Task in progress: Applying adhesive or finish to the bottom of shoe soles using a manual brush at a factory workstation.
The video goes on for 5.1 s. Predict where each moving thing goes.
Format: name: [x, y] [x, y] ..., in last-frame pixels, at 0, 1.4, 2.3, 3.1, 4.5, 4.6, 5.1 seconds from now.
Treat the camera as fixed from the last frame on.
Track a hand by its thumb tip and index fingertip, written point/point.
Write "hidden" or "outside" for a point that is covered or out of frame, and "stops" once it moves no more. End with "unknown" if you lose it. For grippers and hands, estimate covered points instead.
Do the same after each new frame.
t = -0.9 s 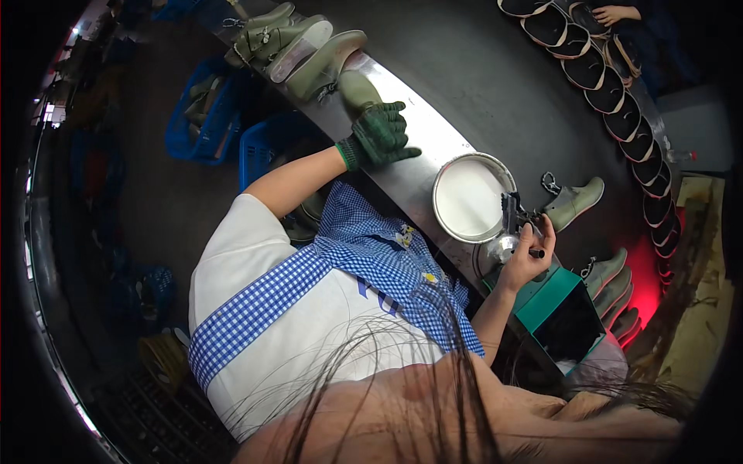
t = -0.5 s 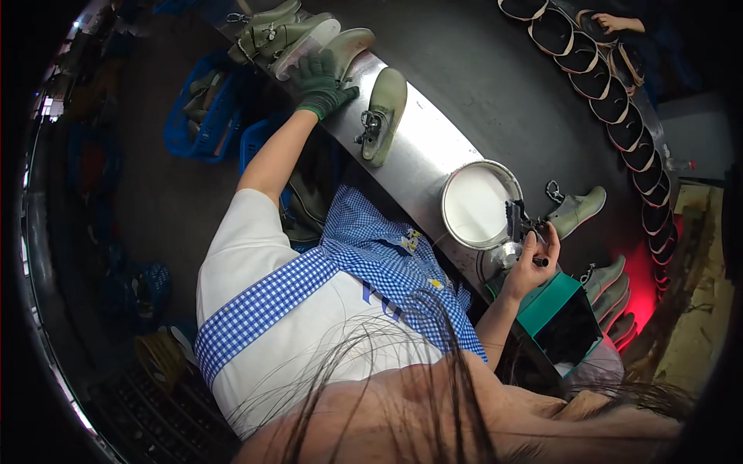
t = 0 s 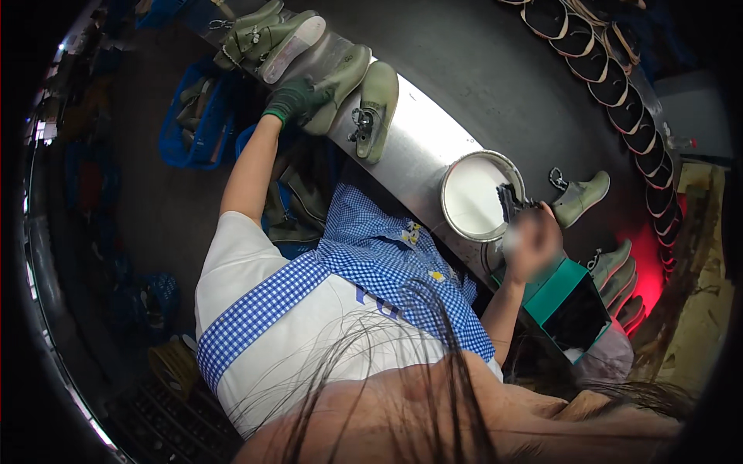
olive green shoe with pink sole: [337, 88] [459, 194] [483, 168] [492, 164] [570, 178] [565, 174] [565, 174]
olive green shoe with pink sole: [375, 111] [375, 111] [375, 111] [375, 111] [375, 111] [375, 111] [364, 123]
black adhesive brush: [517, 208] [532, 168] [535, 162] [538, 144] [549, 247] [544, 239] [497, 185]
left hand: [328, 97]/[316, 89] [443, 164]/[457, 165] [459, 138]/[474, 144] [477, 137]/[484, 144] [561, 156]/[553, 146] [550, 146]/[546, 130] [344, 116]/[346, 112]
right hand: [523, 217]/[542, 204] [537, 173]/[551, 158] [531, 176]/[559, 166] [535, 162]/[561, 146] [545, 253]/[566, 251] [541, 246]/[562, 243] [500, 197]/[521, 181]

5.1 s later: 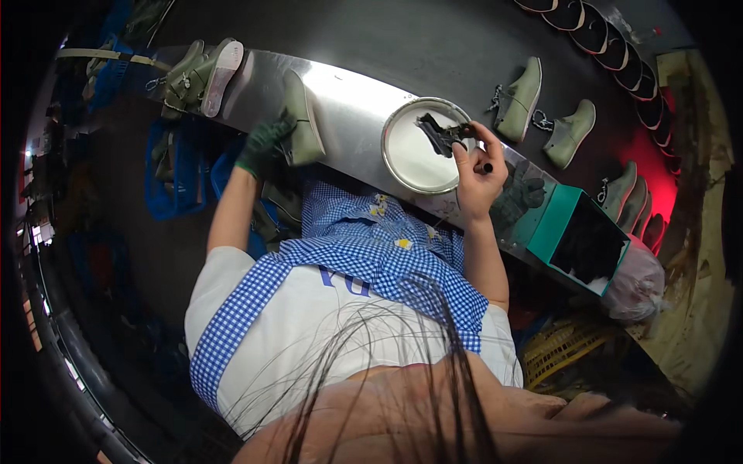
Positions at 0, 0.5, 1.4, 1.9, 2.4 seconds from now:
olive green shoe with pink sole: [301, 119] [365, 156] [372, 150] [381, 149] [390, 144]
black adhesive brush: [448, 135] [405, 61] [438, 121] [428, 121] [473, 87]
left hand: [288, 119]/[293, 113] [362, 139]/[379, 139] [351, 126]/[371, 134] [367, 135]/[383, 136] [378, 136]/[390, 124]
right hand: [455, 146]/[472, 122] [429, 71]/[444, 48] [448, 125]/[461, 102] [449, 109]/[455, 93] [477, 90]/[491, 81]

